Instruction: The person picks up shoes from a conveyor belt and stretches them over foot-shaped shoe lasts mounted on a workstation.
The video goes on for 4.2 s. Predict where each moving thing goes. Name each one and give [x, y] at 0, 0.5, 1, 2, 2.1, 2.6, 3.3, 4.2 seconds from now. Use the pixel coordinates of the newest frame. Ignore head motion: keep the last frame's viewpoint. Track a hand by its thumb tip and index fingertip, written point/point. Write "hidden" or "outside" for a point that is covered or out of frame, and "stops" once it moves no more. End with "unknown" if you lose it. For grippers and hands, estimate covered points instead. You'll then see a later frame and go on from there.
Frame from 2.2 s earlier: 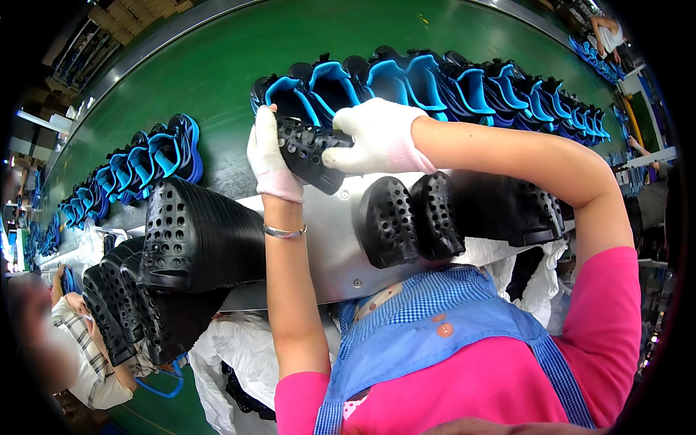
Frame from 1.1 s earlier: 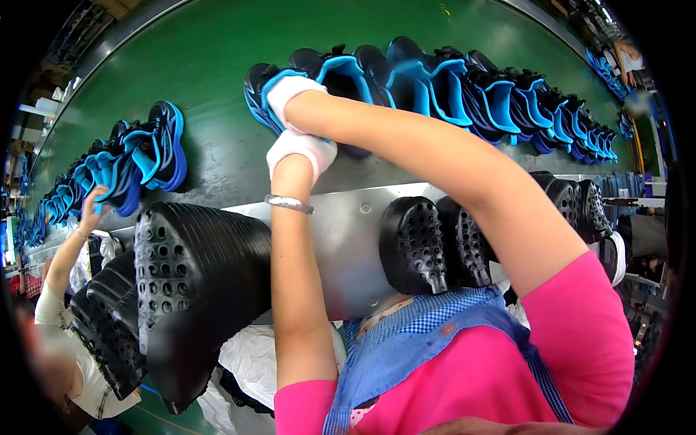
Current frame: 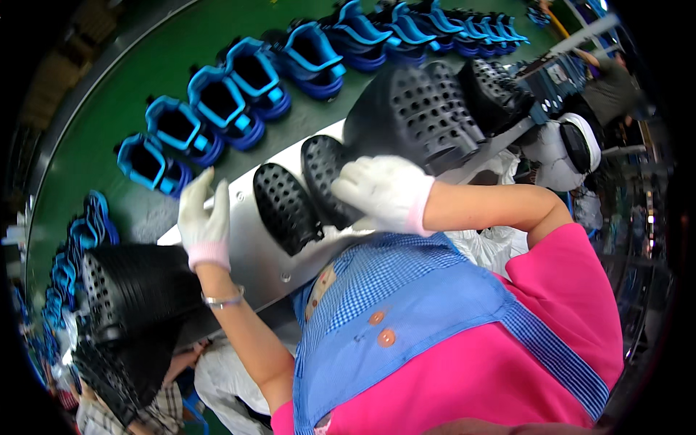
black perforated shoe insert: [329, 177] [207, 172] [162, 142] [174, 124] [174, 125] hidden hidden hidden
black perforated shoe insert: [286, 207] [286, 207] [286, 207] [286, 207] [286, 207] [286, 207] [319, 189] [253, 193]
left hand: [222, 183]/[211, 170] [190, 194]/[216, 154] [162, 162]/[177, 135] [203, 141]/[192, 138] [204, 141]/[192, 138] [215, 145]/[207, 151] [189, 151]/[172, 143] [214, 153]/[246, 137]
right hand: [360, 223]/[353, 194] [265, 195]/[266, 167] [204, 163]/[221, 143] [170, 118]/[184, 101] [171, 122]/[181, 108] [177, 135]/[173, 129] [349, 205]/[344, 179] [345, 215]/[313, 162]

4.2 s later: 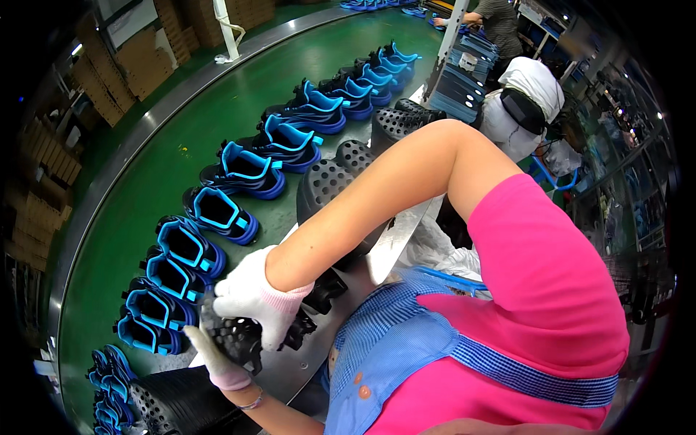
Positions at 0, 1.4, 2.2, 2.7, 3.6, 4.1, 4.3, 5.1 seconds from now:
black perforated shoe insert: [232, 332] [176, 264] hidden hidden hidden hidden hidden hidden
black perforated shoe insert: [324, 289] [324, 289] [324, 289] [324, 289] [335, 248] [302, 269] [305, 267] [262, 190]
left hand: [186, 320]/[205, 297] [205, 269]/[196, 268] [212, 273]/[214, 284] [211, 272]/[211, 286] [268, 290]/[247, 284] [285, 271]/[292, 238] [298, 266]/[289, 241] [225, 243]/[205, 240]
right hand: [277, 343]/[247, 309] [179, 256]/[186, 240] [189, 270]/[183, 269] [185, 270]/[183, 263] [368, 266]/[362, 250] [379, 280]/[355, 242] [373, 276]/[353, 245] [292, 173]/[305, 153]

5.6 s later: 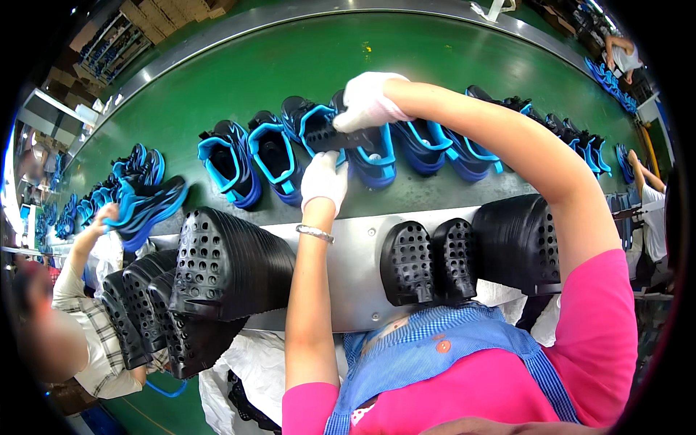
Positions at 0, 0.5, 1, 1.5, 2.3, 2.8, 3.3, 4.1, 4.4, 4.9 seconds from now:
black perforated shoe insert: [409, 261] [409, 261] [409, 261] [423, 258] [436, 273] [380, 193] [371, 142] hidden hidden hidden
left hand: [346, 163]/[337, 155] [343, 165]/[333, 166] [336, 163]/[323, 163] [359, 181]/[340, 163] [397, 234]/[430, 232] [366, 185]/[364, 174] [375, 171]/[360, 153] [405, 151]/[398, 145] [400, 146]/[392, 141] [320, 160]/[309, 149]
right hand: [343, 130]/[363, 120] [311, 139]/[310, 135] [299, 142]/[305, 133] [451, 295]/[443, 261] [469, 296]/[449, 260] [413, 234]/[424, 217] [396, 136]/[410, 126] [366, 109]/[370, 103] [363, 110]/[369, 105] [473, 202]/[464, 176]

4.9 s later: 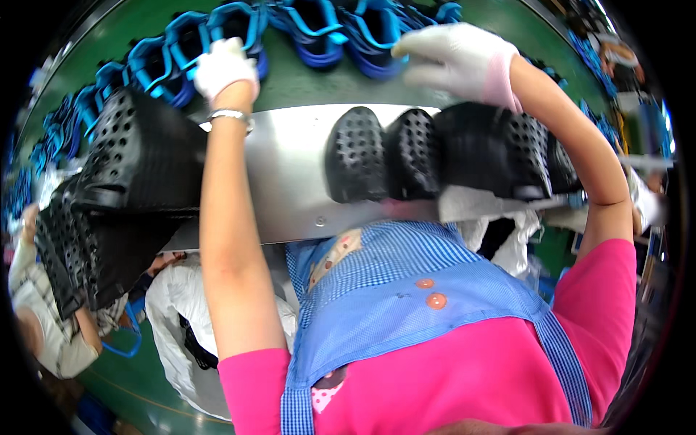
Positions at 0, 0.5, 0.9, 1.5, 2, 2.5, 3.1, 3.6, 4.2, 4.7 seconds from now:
black perforated shoe insert: [414, 152] [415, 153] [416, 152] [378, 124] [307, 43] [316, 13] hidden hidden hidden hidden
black perforated shoe insert: [357, 153] [357, 153] [357, 153] [357, 153] [357, 153] [357, 153] [357, 153] [357, 153] [394, 146] [406, 148]
left hand: [251, 56]/[240, 47] [306, 82]/[293, 61] [318, 96]/[309, 81] [373, 108]/[396, 90] [309, 37]/[326, 31] [326, 47]/[313, 30] [329, 50]/[311, 52] [318, 48]/[305, 53] [344, 90]/[329, 75] [364, 104]/[352, 91]
right hand: [412, 79]/[404, 55] [433, 200]/[434, 170] [427, 202]/[429, 166] [441, 182]/[432, 124] [357, 61]/[381, 50] [336, 4]/[367, 8] [294, 29]/[292, 23] [282, 22]/[289, 18] [422, 196]/[413, 164] [434, 193]/[428, 164]

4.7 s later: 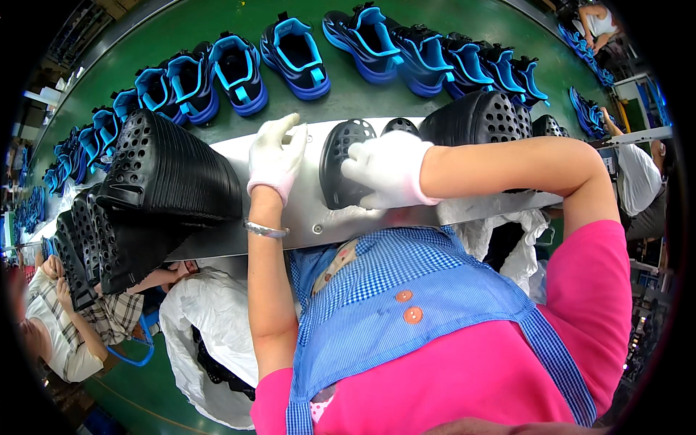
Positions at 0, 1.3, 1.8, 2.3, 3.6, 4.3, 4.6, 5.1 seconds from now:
black perforated shoe insert: [348, 160] [300, 46] hidden hidden hidden hidden hidden hidden
black perforated shoe insert: [400, 127] [400, 127] [400, 127] [400, 127] [400, 127] [452, 148] [489, 139] [414, 69]
left hand: [304, 127]/[296, 117] [317, 82]/[308, 70] [318, 89]/[309, 95] [313, 85]/[297, 96] [277, 82]/[264, 63] [338, 100]/[326, 85] [378, 92]/[380, 93] [386, 71]/[399, 70]
right hand: [371, 198]/[364, 172] [318, 45]/[334, 40] [282, 66]/[281, 63] [277, 64]/[277, 60] [389, 171]/[392, 149] [441, 183]/[440, 170] [478, 170]/[472, 138] [431, 106]/[436, 88]

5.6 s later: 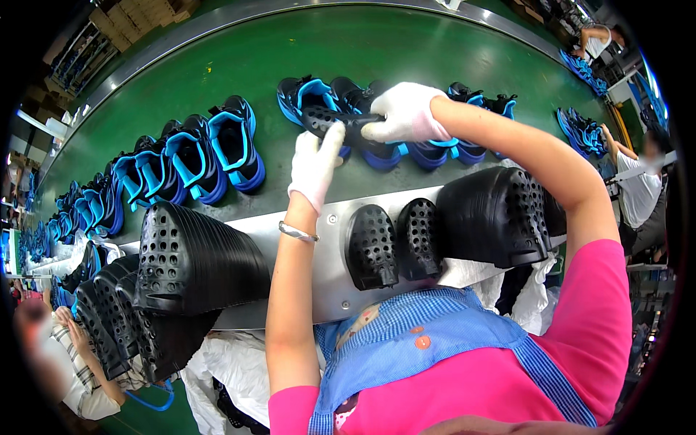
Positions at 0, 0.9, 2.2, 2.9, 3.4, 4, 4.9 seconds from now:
black perforated shoe insert: [372, 246] [372, 246] [384, 221] [378, 206] [370, 183] [341, 139] [396, 118]
left hand: [338, 128]/[335, 130] [344, 143]/[332, 145] [340, 177]/[332, 168] [346, 188]/[341, 178] [340, 169]/[369, 163] [337, 138]/[351, 127] [386, 146]/[379, 134]
right hand: [367, 132]/[392, 124] [308, 119]/[307, 113] [399, 265]/[398, 242] [396, 247]/[383, 227] [425, 232]/[412, 202] [393, 180]/[398, 163] [421, 121]/[428, 115]

